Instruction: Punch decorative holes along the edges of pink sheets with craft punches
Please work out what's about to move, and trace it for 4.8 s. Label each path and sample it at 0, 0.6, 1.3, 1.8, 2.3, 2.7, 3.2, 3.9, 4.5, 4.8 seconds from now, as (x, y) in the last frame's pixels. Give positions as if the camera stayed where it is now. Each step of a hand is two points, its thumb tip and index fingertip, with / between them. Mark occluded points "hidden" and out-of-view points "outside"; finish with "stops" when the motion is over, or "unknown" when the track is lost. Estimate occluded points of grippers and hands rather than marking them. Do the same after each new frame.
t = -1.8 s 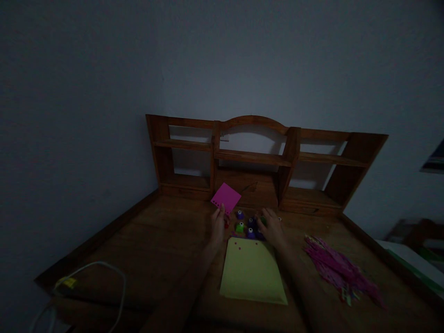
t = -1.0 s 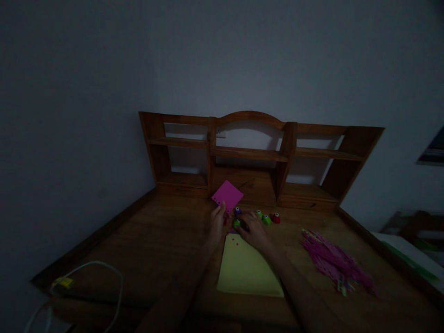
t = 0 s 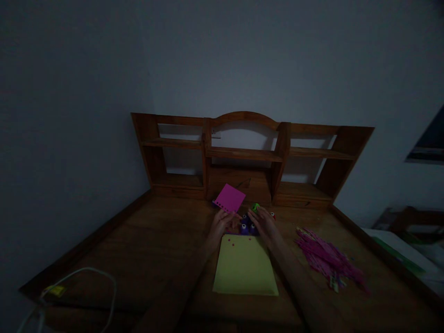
pink square paper sheet: (230, 199) (230, 202) (236, 199) (233, 199) (237, 200) (240, 203) stops
green craft punch: (256, 208) (252, 208) (251, 211) (244, 216) (244, 216) (244, 218) (242, 220) stops
right hand: (258, 209)/(257, 208) (253, 212)/(253, 208) (249, 212)/(248, 213) (241, 223)/(244, 215) (240, 222)/(241, 217) (242, 217)/(242, 223) (243, 217)/(241, 218) stops

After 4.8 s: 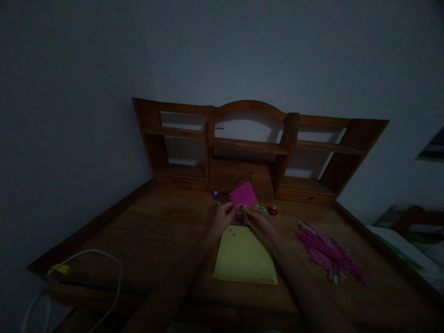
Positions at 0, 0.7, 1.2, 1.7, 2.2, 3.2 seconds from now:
green craft punch: (243, 211) (244, 212) (248, 212) (246, 212) (245, 211) (252, 208)
right hand: (245, 209)/(244, 209) (244, 210)/(245, 211) (246, 208)/(249, 212) (244, 210)/(248, 214) (244, 210)/(248, 216) (257, 200)/(250, 213)

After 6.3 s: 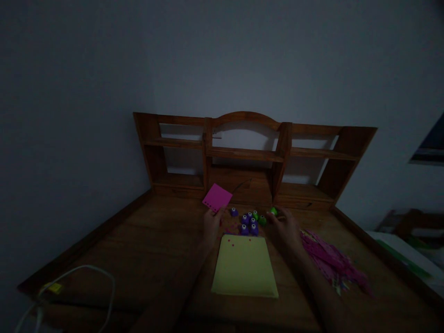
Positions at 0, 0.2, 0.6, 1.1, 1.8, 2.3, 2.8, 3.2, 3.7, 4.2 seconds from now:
left hand: (225, 206)/(224, 213) (224, 206)/(223, 213) (224, 206)/(223, 213) (223, 205)/(222, 213) (223, 204)/(222, 213) (232, 209)/(231, 216) (229, 208)/(229, 216) (229, 209)/(229, 215) (232, 211)/(230, 216) (232, 212)/(232, 212)

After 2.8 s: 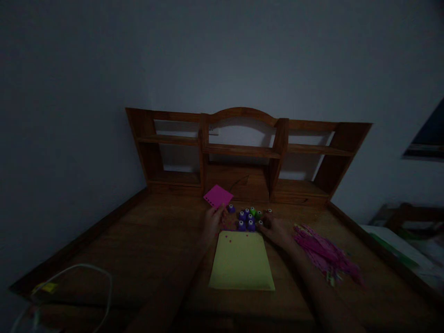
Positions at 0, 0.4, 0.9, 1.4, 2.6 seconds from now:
pink square paper sheet: (218, 197) (218, 198) (219, 198) (221, 199) (233, 197)
left hand: (226, 204)/(226, 213) (226, 206)/(226, 211) (229, 208)/(227, 212) (230, 209)/(230, 209) (233, 209)/(236, 207)
right hand: (260, 223)/(260, 222) (260, 221)/(261, 221) (265, 215)/(264, 215) (247, 213)/(244, 207) (246, 209)/(245, 205)

